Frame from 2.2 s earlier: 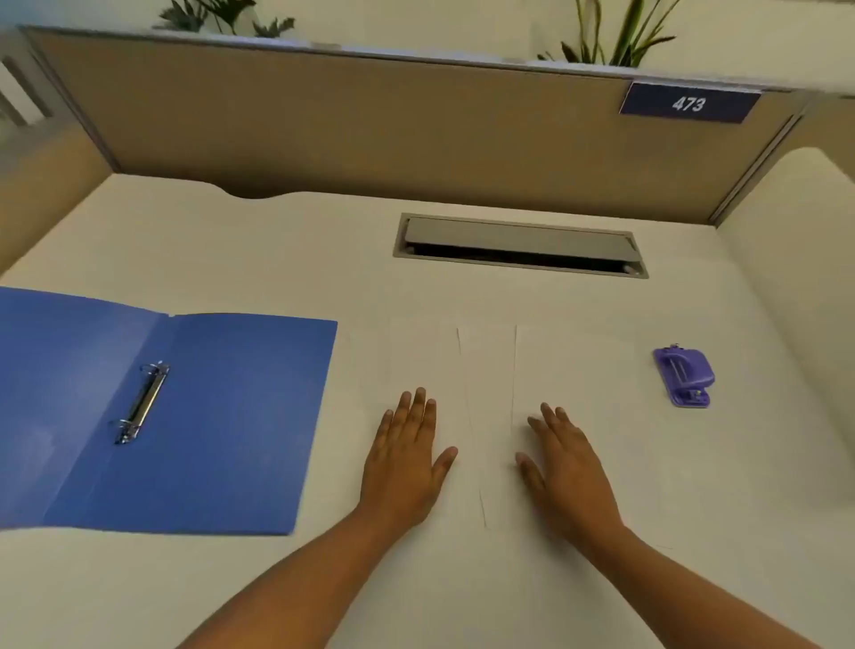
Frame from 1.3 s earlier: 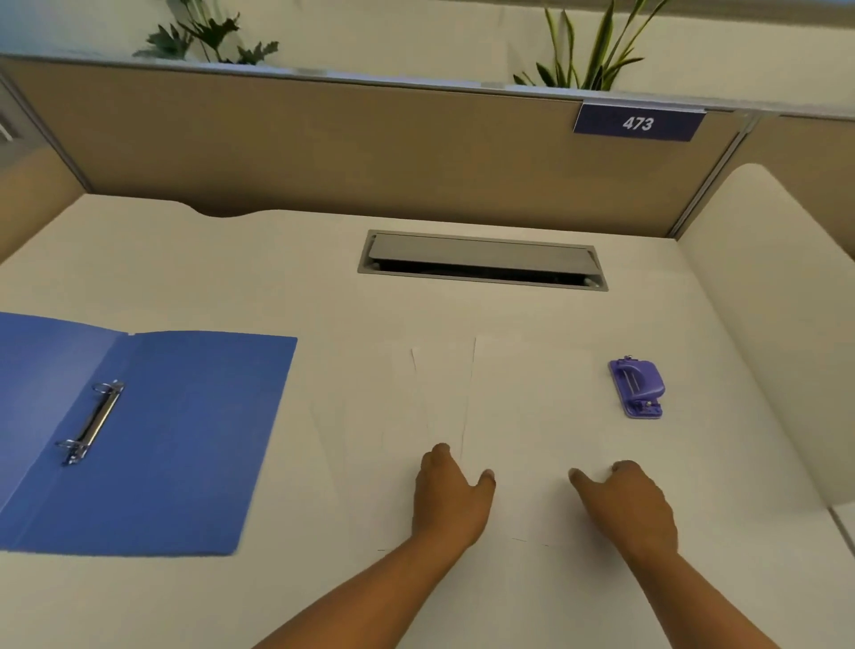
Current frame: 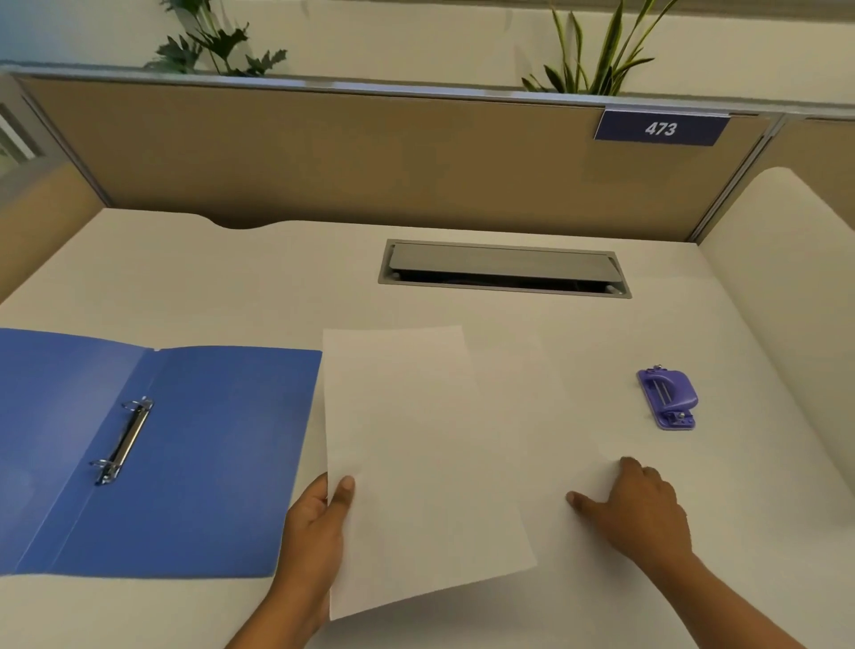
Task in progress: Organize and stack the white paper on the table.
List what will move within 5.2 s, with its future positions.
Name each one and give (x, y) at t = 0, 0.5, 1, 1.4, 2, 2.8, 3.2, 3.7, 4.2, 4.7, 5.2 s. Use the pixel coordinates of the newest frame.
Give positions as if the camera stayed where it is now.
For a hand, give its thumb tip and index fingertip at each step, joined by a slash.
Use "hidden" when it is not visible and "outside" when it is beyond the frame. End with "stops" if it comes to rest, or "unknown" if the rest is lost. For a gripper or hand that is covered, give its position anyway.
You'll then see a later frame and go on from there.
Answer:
stack of white paper: hidden hidden hidden (478, 464) (465, 458) (399, 483) (397, 482) (429, 476) (485, 469) (502, 481) (539, 470)
white paper sheet: (528, 448) (541, 456) (608, 421) hidden hidden hidden hidden hidden hidden hidden hidden
white paper sheet: hidden hidden hidden hidden hidden (515, 456) (524, 466) (568, 437) hidden hidden hidden
left hand: (347, 475)/(358, 464) (337, 469)/(345, 463) (349, 475)/(358, 466) (393, 467)/(410, 459) (386, 463)/(401, 455) (321, 490)/(340, 487) (320, 489)/(339, 488) (346, 479)/(365, 479) (406, 467)/(409, 445) (440, 476)/(433, 464) (415, 504)/(404, 478)
right hand: (567, 490)/(621, 468) (597, 504)/(598, 510) (660, 487)/(656, 485) (551, 522)/(548, 507) (548, 497)/(533, 514) (515, 492)/(561, 473) (561, 477)/(564, 466) (602, 469)/(595, 462) (583, 470)/(557, 475) (560, 482)/(549, 477) (596, 478)/(587, 468)

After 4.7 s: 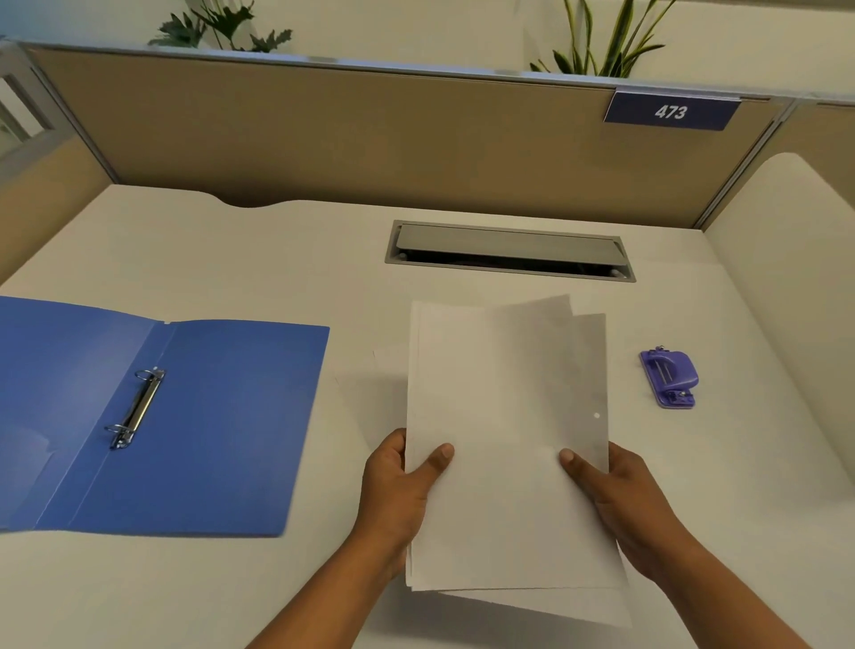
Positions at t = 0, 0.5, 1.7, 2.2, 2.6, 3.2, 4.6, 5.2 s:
stack of white paper: (508, 448) (542, 442) (543, 448) (560, 455) (546, 440) (529, 434) (573, 428) (558, 444)
white paper sheet: hidden (418, 429) (421, 444) (382, 374) (397, 339) (468, 390) hidden hidden
left hand: (448, 442)/(441, 431) (421, 472)/(410, 449) (421, 465)/(367, 438) (334, 371)/(339, 367) (330, 336)/(337, 331) (399, 359)/(411, 357) (398, 456)/(372, 419) (396, 454)/(338, 439)
right hand: (564, 451)/(553, 447) (598, 449)/(589, 440) (598, 457)/(589, 448) (612, 466)/(605, 459) (595, 448)/(587, 441) (570, 430)/(563, 419) (628, 441)/(620, 433) (615, 451)/(609, 443)

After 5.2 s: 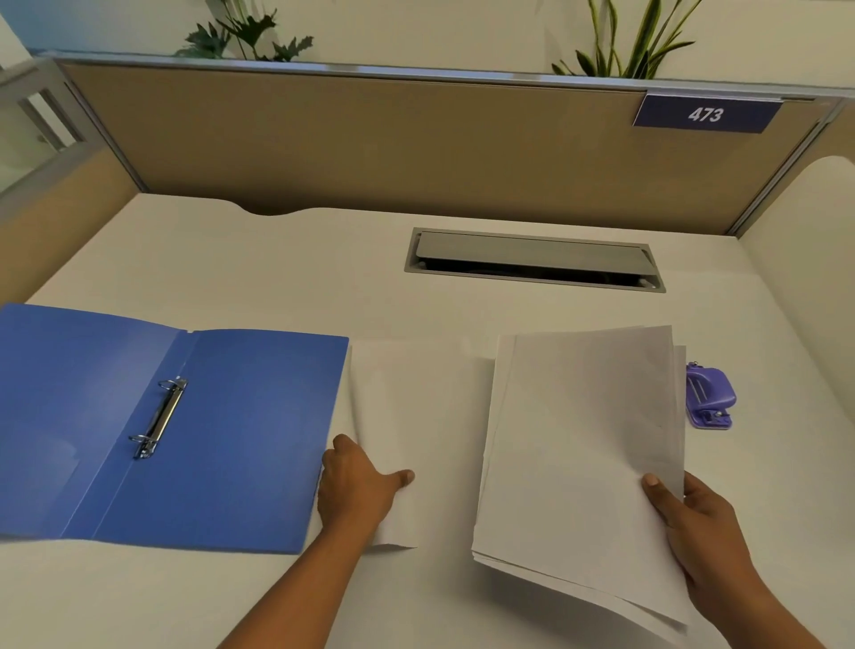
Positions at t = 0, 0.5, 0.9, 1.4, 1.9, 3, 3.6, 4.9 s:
stack of white paper: (585, 466) (590, 470) (580, 466) (518, 423) (527, 345) (555, 339) (513, 391) (525, 395)
white paper sheet: (421, 442) (433, 432) (400, 368) hidden hidden hidden hidden hidden
left hand: (415, 471)/(356, 454) (366, 433)/(356, 426) (330, 390)/(334, 386) (447, 418)/(421, 401) (472, 392)/(456, 349) (498, 350)/(491, 308) (493, 370)/(528, 361) (436, 384)/(436, 362)
right hand: (647, 476)/(640, 467) (652, 483)/(644, 475) (640, 479)/(631, 472) (584, 437)/(572, 434) (584, 394)/(571, 384) (566, 370)/(589, 330) (591, 368)/(582, 292) (595, 407)/(601, 385)

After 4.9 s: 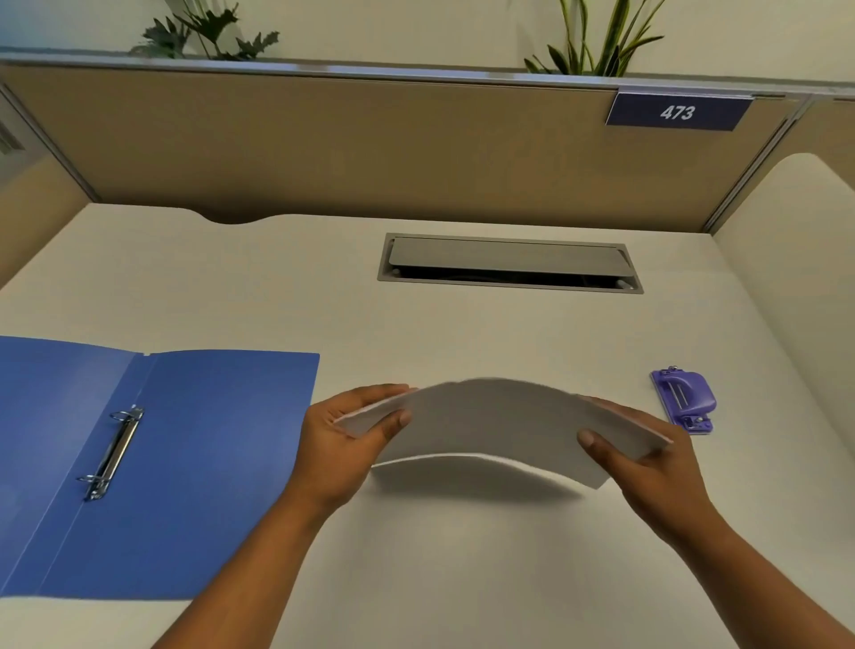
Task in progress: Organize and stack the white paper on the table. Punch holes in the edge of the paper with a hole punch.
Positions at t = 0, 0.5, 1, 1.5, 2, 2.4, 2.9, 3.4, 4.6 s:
stack of white paper: (501, 422) (510, 418) (504, 426) (501, 398) (505, 397) (504, 385) (502, 373) (502, 383) (608, 413)
left hand: (407, 412)/(406, 389) (417, 403)/(413, 379) (420, 392)/(429, 379) (439, 344)/(316, 268) (457, 391)/(453, 359) (454, 383)/(441, 354) (456, 376)/(443, 350) (465, 393)/(458, 379) (572, 372)/(564, 372)
right hand: (575, 430)/(580, 408) (603, 416)/(594, 401) (600, 412)/(610, 347) (560, 410)/(551, 414) (538, 407)/(542, 391) (533, 394)/(538, 374) (561, 400)/(545, 398) (549, 409)/(541, 397) (702, 339)/(700, 358)

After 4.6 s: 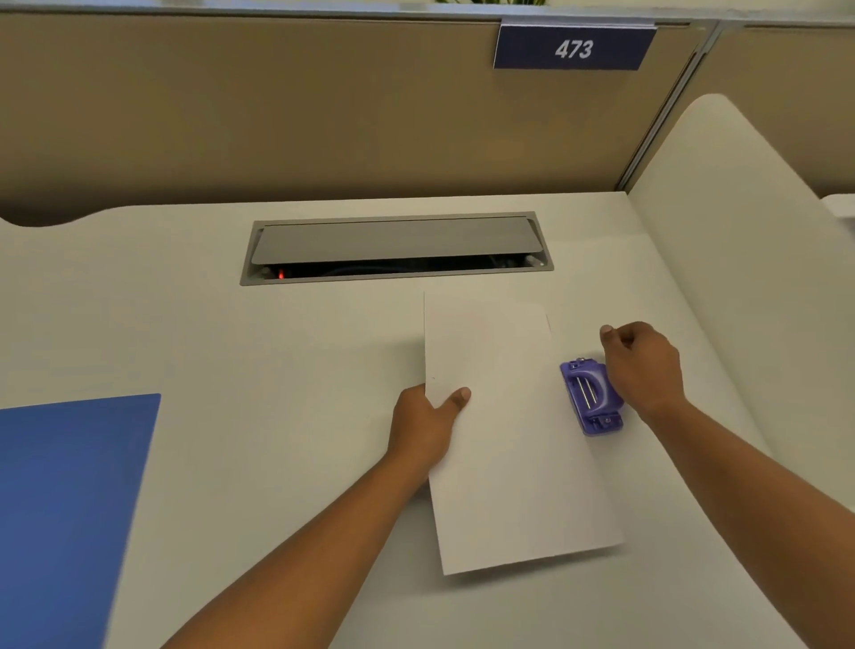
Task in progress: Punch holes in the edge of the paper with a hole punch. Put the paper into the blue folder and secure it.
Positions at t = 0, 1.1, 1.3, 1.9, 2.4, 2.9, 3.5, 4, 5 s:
stack of white paper: (508, 428) (532, 430) (533, 429) (534, 426) (534, 427) (536, 428) (510, 429) (386, 414) (269, 527)
left hand: (465, 385)/(459, 382) (491, 382)/(487, 380) (492, 381)/(490, 382) (493, 381)/(491, 381) (492, 381)/(491, 382) (491, 382)/(489, 384) (469, 384)/(465, 383) (331, 412)/(330, 405) (166, 497)/(184, 522)
right hand: (609, 325)/(610, 345) (593, 338)/(593, 364) (597, 339)/(594, 364) (612, 340)/(609, 368) (601, 331)/(610, 370) (597, 331)/(608, 367) (598, 320)/(609, 361) (444, 410)/(431, 401) (313, 525)/(311, 516)

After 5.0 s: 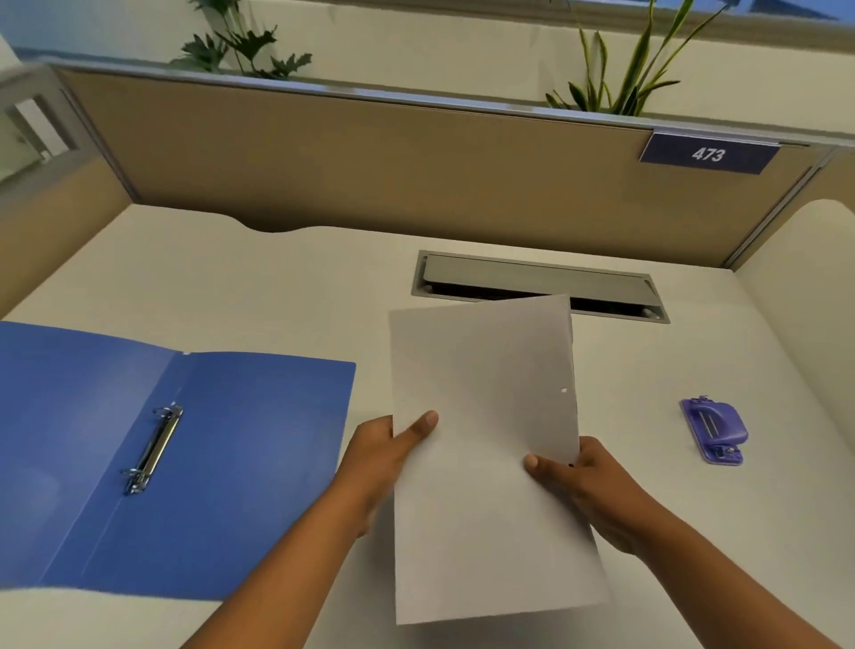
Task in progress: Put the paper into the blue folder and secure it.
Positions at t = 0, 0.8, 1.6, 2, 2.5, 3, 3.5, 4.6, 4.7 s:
stack of white paper: (488, 455) hidden (523, 480) (511, 475) (507, 475) (507, 475) (507, 475) (517, 464) (525, 477)
blue ring binder folder: (154, 458) (128, 459) (332, 485) (369, 480) (369, 480) (363, 471) (365, 479) stops
left hand: (439, 411)/(426, 440) (214, 555)/(211, 562) (455, 590)/(461, 578) (510, 604)/(513, 624) (376, 504)/(373, 491) (376, 490)/(383, 491) (372, 508)/(359, 475) (484, 453)/(486, 433) (484, 445)/(493, 438)

